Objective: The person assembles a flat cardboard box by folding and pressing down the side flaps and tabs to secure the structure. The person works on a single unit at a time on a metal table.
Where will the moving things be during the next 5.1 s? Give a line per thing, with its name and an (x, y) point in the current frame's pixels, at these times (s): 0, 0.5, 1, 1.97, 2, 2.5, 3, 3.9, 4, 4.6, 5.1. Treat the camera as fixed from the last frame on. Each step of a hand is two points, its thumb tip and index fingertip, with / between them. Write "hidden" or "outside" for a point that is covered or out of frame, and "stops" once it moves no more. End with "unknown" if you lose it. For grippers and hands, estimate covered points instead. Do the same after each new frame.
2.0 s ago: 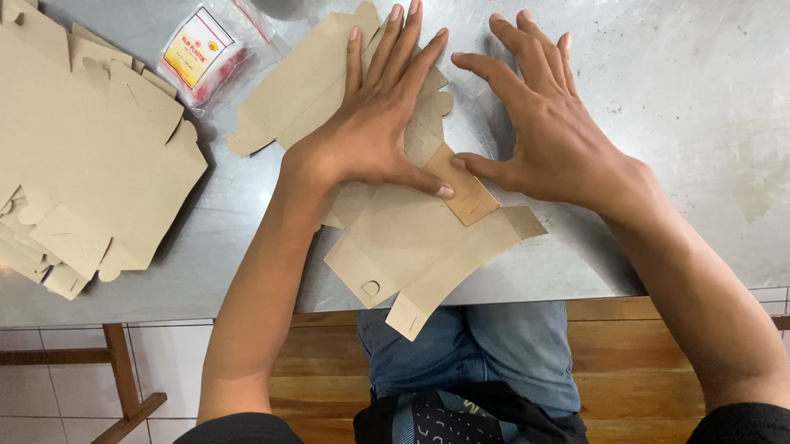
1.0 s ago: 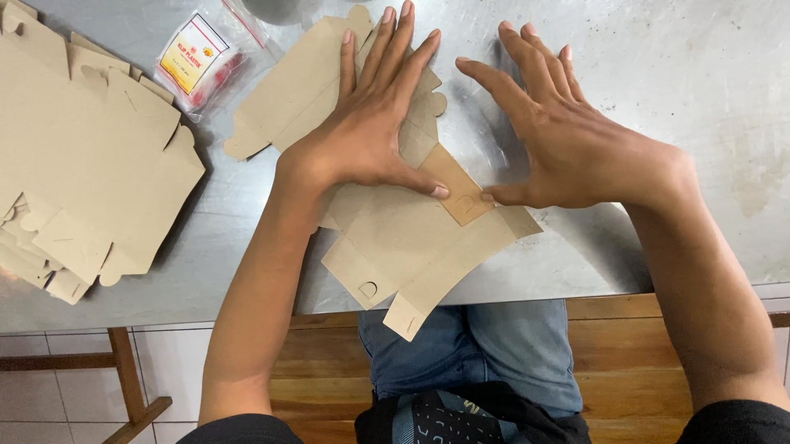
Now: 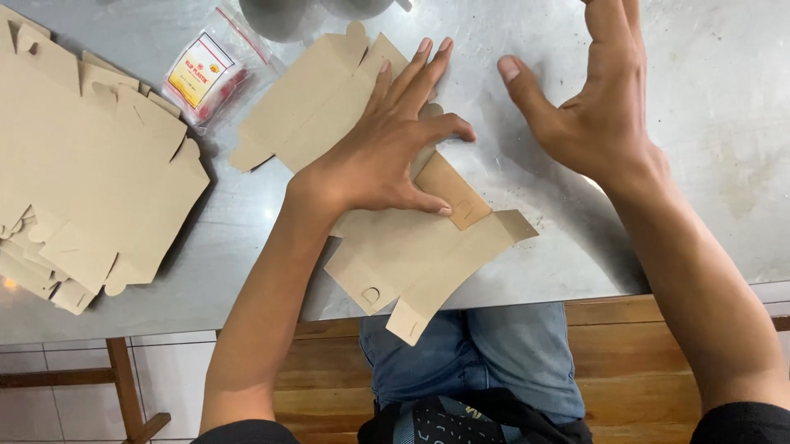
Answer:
flat die-cut cardboard box blank: (374, 185) (389, 205) (386, 126) (439, 129) (440, 131) (423, 119) (424, 128) (427, 147) stops
left hand: (451, 210)/(462, 152) (476, 198)/(444, 149) (407, 29)/(380, 44) (414, 74)/(376, 41) (417, 78)/(379, 30) (501, 147)/(516, 85) (500, 157)/(499, 88) (487, 140)/(497, 89) stops

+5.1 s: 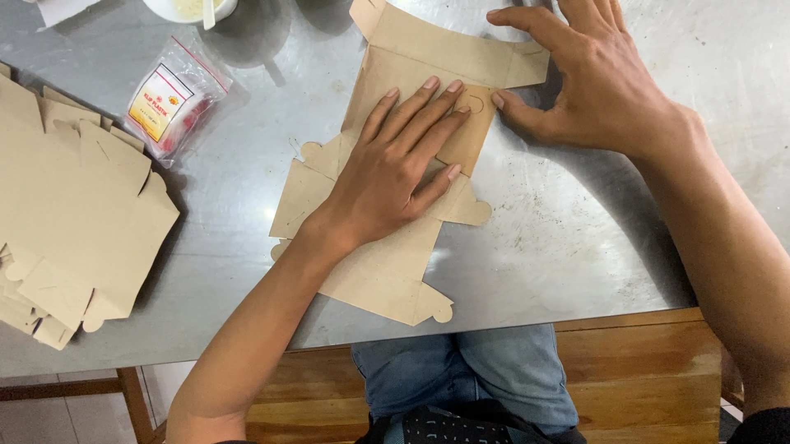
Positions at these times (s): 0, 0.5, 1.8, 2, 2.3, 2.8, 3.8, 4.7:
right hand: (498, 97)/(494, 17) (470, 152)/(467, 37) (478, 141)/(479, 30) (460, 173)/(457, 49) (463, 166)/(462, 46) (496, 103)/(505, 6) (465, 166)/(462, 50) (501, 95)/(513, 0)

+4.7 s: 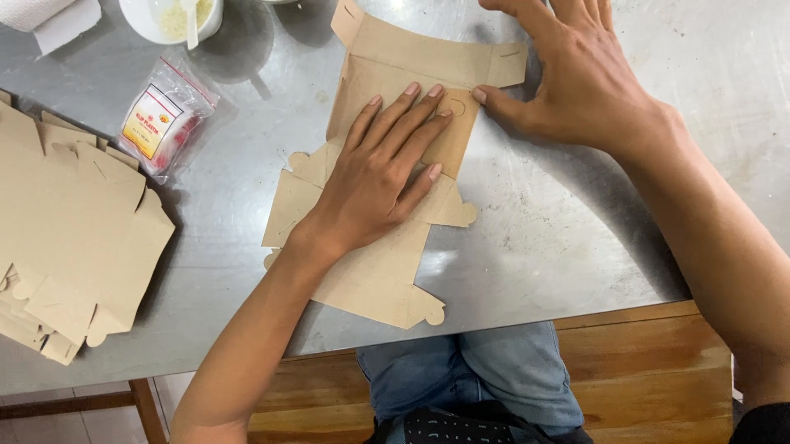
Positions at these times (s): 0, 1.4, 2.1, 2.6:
right hand: (480, 95)/(485, 3) (453, 155)/(438, 54) (478, 92)/(475, 13) (454, 156)/(443, 51)

